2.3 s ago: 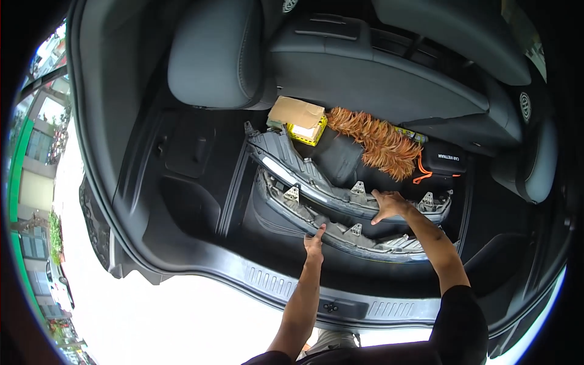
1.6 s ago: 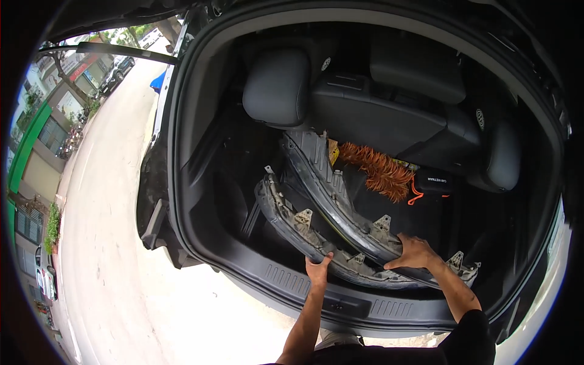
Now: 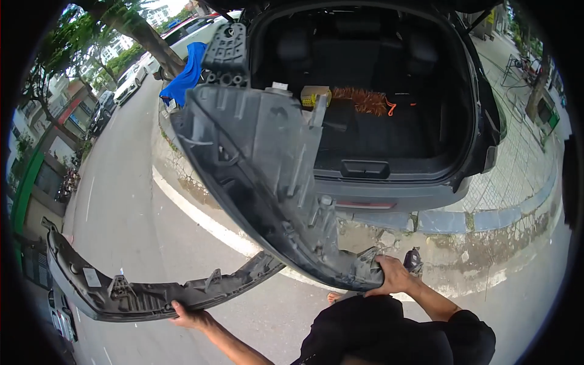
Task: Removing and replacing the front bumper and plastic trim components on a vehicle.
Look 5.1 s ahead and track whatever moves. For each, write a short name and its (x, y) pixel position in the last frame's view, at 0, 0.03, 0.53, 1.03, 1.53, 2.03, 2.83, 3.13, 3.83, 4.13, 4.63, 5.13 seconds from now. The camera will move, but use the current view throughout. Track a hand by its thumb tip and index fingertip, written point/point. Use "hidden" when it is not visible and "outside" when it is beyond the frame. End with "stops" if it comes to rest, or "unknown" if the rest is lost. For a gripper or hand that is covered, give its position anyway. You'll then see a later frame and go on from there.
long curved headlight assembly: (153, 301) (153, 303) (196, 337) (118, 345) (267, 342) (214, 355) (135, 314) (110, 265) (152, 168) (122, 144) (157, 101) (174, 63)
long curved headlight assembly: (278, 196) (262, 214) (344, 297) (339, 348) (312, 359) (286, 359) (235, 302) (192, 277) (118, 159) (175, 104) (220, 93) (237, 84)
black car tailgate: (365, 4) (365, 4) (365, 4) (365, 4) outside (377, 110) (359, 119) (359, 119) (359, 119) hidden hidden hidden
left hand: (175, 301)/(168, 292) (170, 302)/(165, 296) (211, 339)/(197, 331) outside outside outside (141, 311)/(137, 319) (115, 259)/(112, 269) (114, 169)/(108, 177) (132, 158)/(125, 163) (159, 108)/(151, 108) (181, 65)/(174, 67)
right hand: (371, 295)/(377, 258) (361, 302)/(365, 265) (328, 361)/(303, 349) (380, 248)/(366, 224) unknown

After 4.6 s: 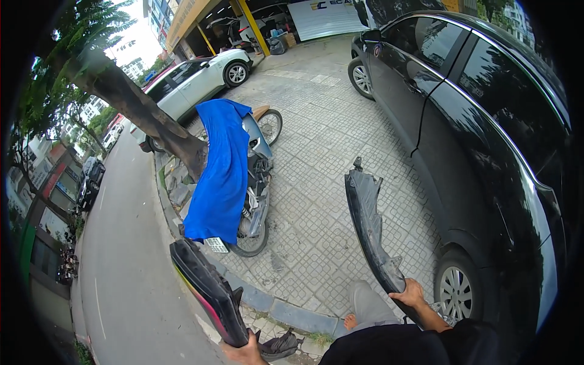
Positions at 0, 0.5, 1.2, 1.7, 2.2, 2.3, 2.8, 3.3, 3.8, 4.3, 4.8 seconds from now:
long curved headlight assembly: (224, 310) (210, 172) (248, 84) (258, 56) (256, 53) (257, 51) (275, 43) (285, 48) (290, 53) (293, 56) (294, 56)
long curved headlight assembly: (379, 251) (365, 202) (351, 139) (341, 117) (325, 82) (323, 78) (324, 73) (328, 75) (330, 90) (333, 97) (331, 100)
left hand: (247, 332)/(224, 339) (234, 176)/(212, 184) (259, 86)/(248, 89) (268, 60)/(258, 60) (264, 55)/(256, 56) (265, 53)/(257, 55) (281, 44)/(274, 44) (289, 49)/(283, 48) (293, 54)/(287, 53) (296, 56)/(290, 56) (295, 55)/(292, 55)
right hand: (390, 296)/(406, 283) (369, 233)/(385, 237) (349, 155)/(362, 161) (349, 124)/(354, 127) (323, 86)/(333, 89) (320, 82)/(329, 85) (320, 74)/(328, 77) (323, 78)/(330, 79) (327, 93)/(332, 93) (330, 101)/(336, 101) (327, 103)/(334, 104)

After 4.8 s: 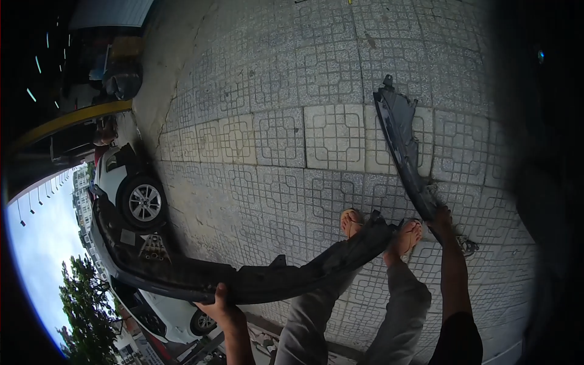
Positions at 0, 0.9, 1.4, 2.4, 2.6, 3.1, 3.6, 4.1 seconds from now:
long curved headlight assembly: (224, 283) (78, 223) hidden hidden hidden hidden hidden hidden
long curved headlight assembly: (420, 187) (425, 198) stops
left hand: (221, 286)/(205, 274) (39, 140)/(62, 115) unknown
right hand: (426, 226)/(440, 208) (108, 312)/(160, 257) unknown

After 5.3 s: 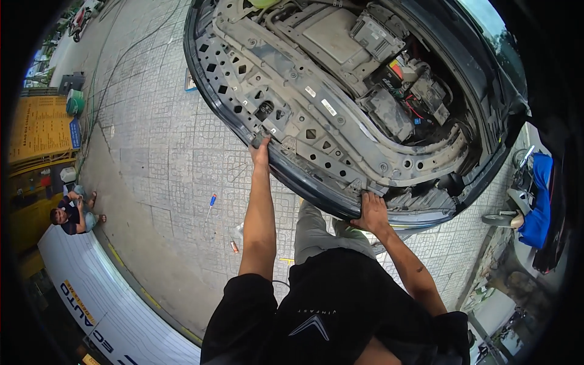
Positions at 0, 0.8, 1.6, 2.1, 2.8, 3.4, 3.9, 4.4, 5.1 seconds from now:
long curved headlight assembly: (345, 203) (344, 204) (351, 211) (340, 206) (362, 208) (363, 208) (360, 211) (377, 215) (416, 219)
left hand: (267, 135)/(256, 137) (261, 143)/(255, 143) (261, 141)/(258, 146) (257, 135)/(251, 144) (335, 192)/(334, 182) (325, 210)/(334, 180) (321, 215)/(336, 185) (338, 221)/(351, 191) (411, 219)/(431, 185)
right hand: (354, 223)/(364, 192) (355, 227)/(362, 200) (354, 226)/(362, 200) (350, 220)/(357, 197) (342, 221)/(359, 200) (353, 221)/(362, 198) (353, 223)/(365, 196) (350, 225)/(362, 204) (434, 222)/(440, 219)

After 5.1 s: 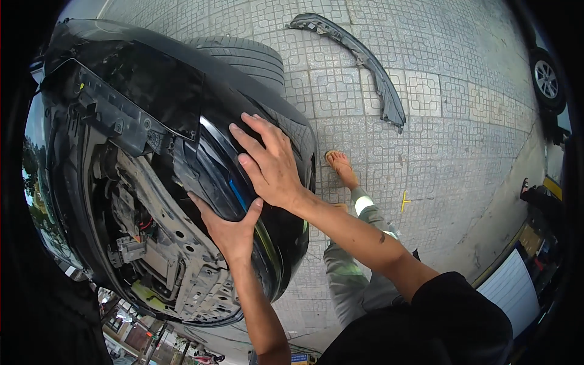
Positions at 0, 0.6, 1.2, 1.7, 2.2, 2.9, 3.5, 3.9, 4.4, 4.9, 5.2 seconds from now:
long curved headlight assembly: (246, 224) (245, 238) (265, 220) (286, 216) (305, 208) (307, 204) (305, 208) (304, 222) (293, 211) (283, 236) (295, 236)
left hand: (261, 203)/(193, 192) (265, 211)/(200, 197) (269, 206)/(199, 197) (273, 200)/(203, 197) (252, 288)/(243, 289) (248, 306)/(248, 295) (253, 304)/(251, 295) (259, 295)/(268, 286) (252, 287)/(270, 275) (247, 295)/(261, 288) (249, 294)/(263, 288)
right hand: (245, 157)/(240, 127) (242, 168)/(240, 133) (227, 192)/(244, 120) (219, 189)/(235, 107) (229, 212)/(204, 195) (282, 291)/(254, 281) (282, 292)/(253, 282) (260, 312)/(244, 302) (269, 293)/(250, 275) stops

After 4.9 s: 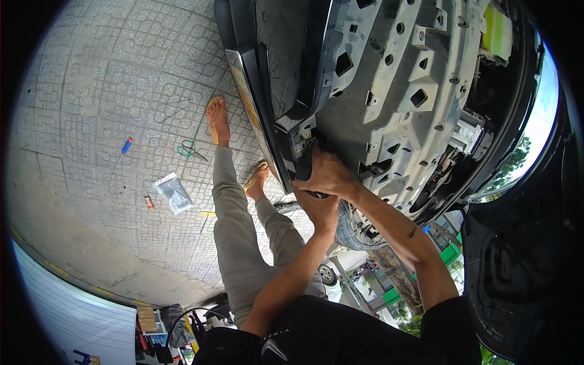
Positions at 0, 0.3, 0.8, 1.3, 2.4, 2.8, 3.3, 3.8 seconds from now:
long curved headlight assembly: (347, 228) (340, 230) (318, 218) (321, 227) (313, 214) (321, 197) stops
left hand: (339, 183)/(308, 175) (334, 182)/(305, 176) (326, 183)/(292, 166) (318, 180)/(321, 159) (320, 174)/(316, 159) (294, 235)/(299, 214) (219, 312)/(209, 304) (174, 268)/(164, 264)
right hand: (297, 183)/(319, 145) (292, 179)/(317, 144) (288, 173)/(310, 144) (309, 216)/(340, 176) (314, 195)/(326, 179) (329, 253)/(336, 245) (321, 245)/(322, 241) (283, 218)/(285, 211)

